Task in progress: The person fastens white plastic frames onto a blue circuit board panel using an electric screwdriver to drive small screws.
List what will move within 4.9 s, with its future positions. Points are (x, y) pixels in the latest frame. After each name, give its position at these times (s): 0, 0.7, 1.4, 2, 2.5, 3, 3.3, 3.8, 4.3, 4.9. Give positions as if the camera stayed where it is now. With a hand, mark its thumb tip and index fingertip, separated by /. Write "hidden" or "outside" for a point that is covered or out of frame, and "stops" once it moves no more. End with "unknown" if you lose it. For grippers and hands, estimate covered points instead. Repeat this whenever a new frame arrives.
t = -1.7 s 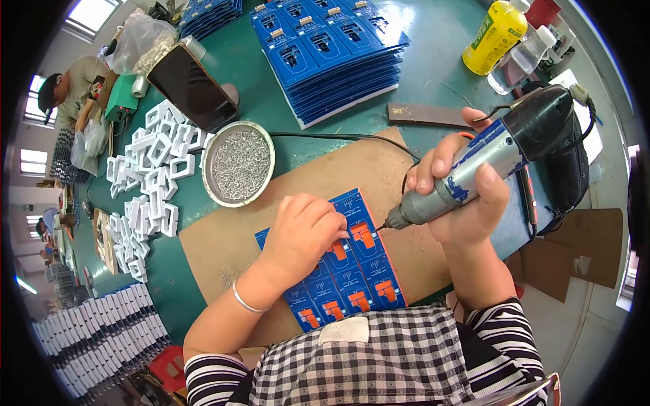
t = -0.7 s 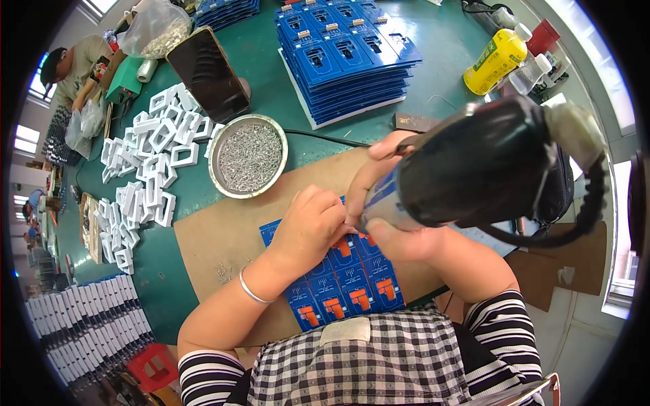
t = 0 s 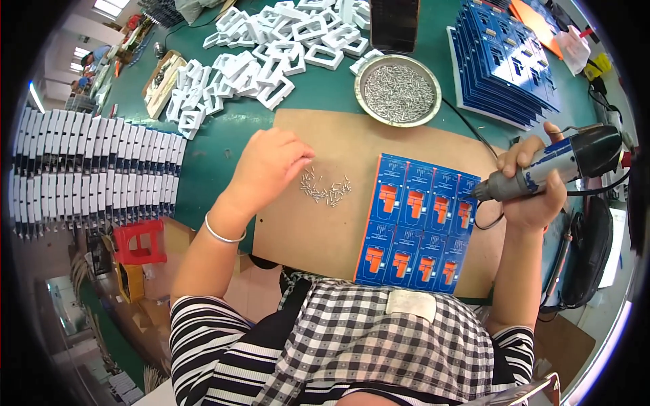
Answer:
grey and blue electric screwdriver: (554, 165) (580, 190) (557, 193) (568, 210) (579, 220) (569, 208) (568, 198) (550, 161) (574, 190) (571, 230)
left hand: (305, 159)/(308, 155) (304, 177)/(302, 171) (299, 166)/(299, 164) (448, 197)/(454, 192) (452, 198)/(461, 192) (457, 198)/(465, 192) (457, 200)/(463, 191) (386, 279)/(418, 262) (404, 283)/(434, 262) (322, 179)/(324, 176)
right hand: (558, 178)/(542, 118) (584, 197)/(579, 143) (585, 189)/(576, 161) (583, 211)/(574, 173) (575, 220)/(579, 173) (518, 202)/(553, 146) (514, 193)/(549, 143) (496, 174)/(522, 126) (591, 189)/(581, 147) (563, 218)/(581, 186)

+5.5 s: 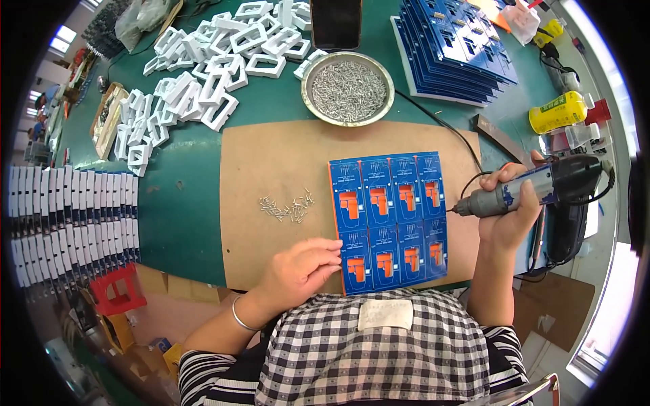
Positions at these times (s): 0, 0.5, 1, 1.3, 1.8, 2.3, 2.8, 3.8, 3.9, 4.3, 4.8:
grey and blue electric screwdriver: (533, 188) (545, 192) (518, 217) (466, 231) (423, 240) (401, 265) (546, 188) (540, 190) (539, 192) (526, 211) (527, 218)
left hand: (336, 267)/(335, 259) (332, 240)/(328, 233) (337, 238)/(333, 233) (339, 236)/(336, 229) (344, 240)/(338, 230) (349, 251)/(343, 223) (314, 223)/(307, 208) (297, 195)/(297, 197) (297, 194)/(297, 196) (279, 195)/(288, 190) (345, 235)/(345, 229)
right hand: (526, 181)/(530, 149) (559, 187)/(546, 139) (522, 239)/(512, 132) (425, 268)/(447, 121) (361, 274)/(379, 170) (342, 281)/(352, 206) (550, 193)/(545, 125) (552, 189)/(539, 147) (551, 191)/(539, 149) (529, 208)/(524, 173) (530, 215)/(524, 180)

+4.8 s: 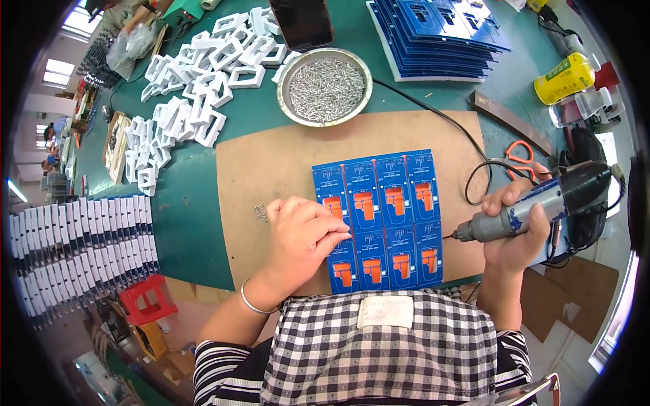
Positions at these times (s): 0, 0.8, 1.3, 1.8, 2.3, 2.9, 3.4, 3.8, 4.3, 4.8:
grey and blue electric screwdriver: (536, 205) (473, 248) (423, 238) (409, 254) (464, 154) (532, 219) (523, 208) (533, 223) (481, 254) (444, 252)
left hand: (342, 236)/(340, 229) (350, 233)/(349, 226) (353, 234)/(350, 228) (325, 270)/(325, 244) (333, 282)/(340, 259) (297, 204)/(294, 201) (324, 229)/(323, 223) (347, 236)/(348, 229) (353, 233)/(350, 224) (357, 234)/(355, 224)
right hand: (538, 202)/(531, 160) (407, 277)/(440, 124) (371, 296)/(409, 134) (327, 263)/(343, 181) (480, 146)/(448, 92) (528, 251)/(517, 138) (522, 235)/(509, 134) (519, 252)/(513, 141) (422, 308)/(450, 161) (369, 275)/(386, 176)

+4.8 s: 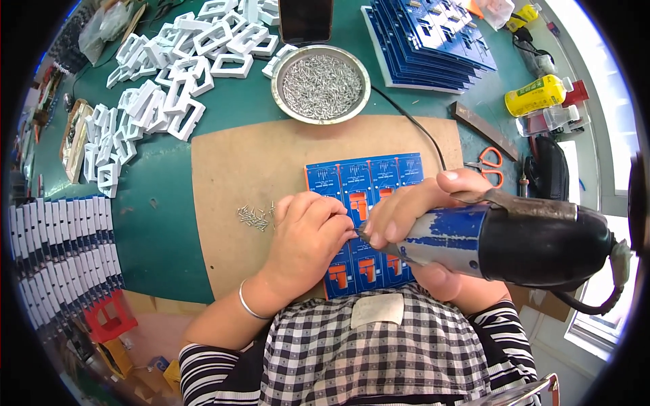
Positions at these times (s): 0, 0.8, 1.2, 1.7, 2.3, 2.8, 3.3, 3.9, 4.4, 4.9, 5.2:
grey and blue electric screwdriver: (479, 242) (456, 156) (523, 216) (527, 217) (523, 212) (528, 224) (507, 235) (475, 197) (513, 214) (524, 205) (527, 211)
left hand: (346, 236)/(347, 225) (334, 296)/(339, 260) (286, 206)/(287, 201) (281, 218)/(285, 213) (351, 229)/(362, 222) (353, 230)/(361, 222) (356, 233)/(365, 222) (254, 192)/(255, 192) (283, 204)/(282, 205) (347, 230)/(353, 227) (358, 228)/(365, 223)
right hand: (403, 273)/(428, 177) (460, 161)/(434, 103) (537, 233)/(521, 142) (532, 244)/(524, 158) (526, 229)/(512, 156) (505, 259)/(507, 156) (443, 273)/(478, 166) (410, 233)/(427, 148) (507, 235)/(499, 147) (533, 221)/(518, 154) (527, 227)/(518, 158)

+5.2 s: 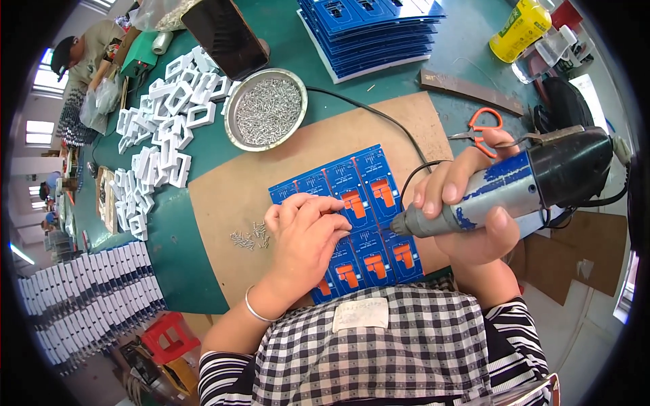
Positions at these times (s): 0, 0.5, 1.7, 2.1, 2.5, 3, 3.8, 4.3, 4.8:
grey and blue electric screwdriver: (506, 188) (491, 219) (420, 186) (472, 167) (504, 177) (527, 192) (530, 209) (498, 221) (434, 232)
left hand: (339, 233)/(342, 228) (345, 232)/(344, 224) (366, 244)/(352, 197) (330, 240)/(317, 214) (270, 223)/(266, 220) (345, 230)/(346, 226) (363, 226)/(364, 217) (374, 228)/(372, 218) (225, 213)/(220, 207)
right hand: (504, 213)/(483, 116) (442, 267)/(455, 126) (370, 232)/(367, 131) (505, 176)/(454, 89) (536, 189)/(501, 98) (542, 212)/(516, 126) (498, 248)/(501, 133) (422, 260)/(454, 134) (364, 275)/(373, 175)

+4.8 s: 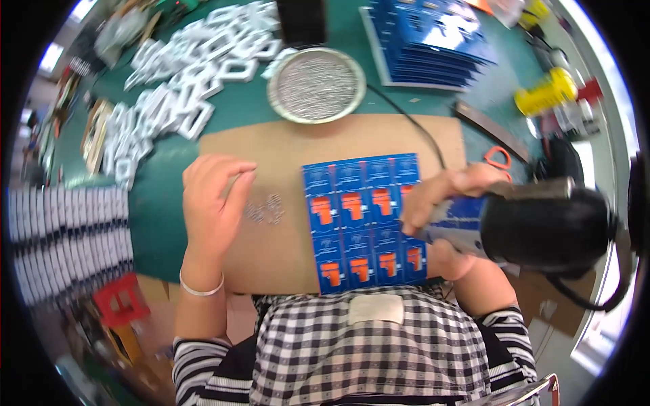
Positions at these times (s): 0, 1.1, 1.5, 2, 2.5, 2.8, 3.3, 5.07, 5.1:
grey and blue electric screwdriver: (493, 226) (544, 210) (538, 208) (539, 207) (526, 223) (503, 224) (501, 170) (546, 223) (543, 222)
left hand: (248, 176)/(244, 168) (258, 197)/(260, 193) (383, 230)/(391, 224) (386, 223)/(390, 217) (390, 223)/(392, 215) (385, 221)/(394, 211) (268, 201)/(267, 194) (406, 219)/(411, 212) (407, 218)/(411, 211)
right hand: (419, 259)/(454, 172) (550, 233)/(550, 157) (548, 224)/(543, 157) (544, 227)/(539, 156) (470, 240)/(503, 155) (429, 245)/(466, 173) (510, 180)/(490, 114) (528, 239)/(539, 168) (524, 239)/(538, 167)

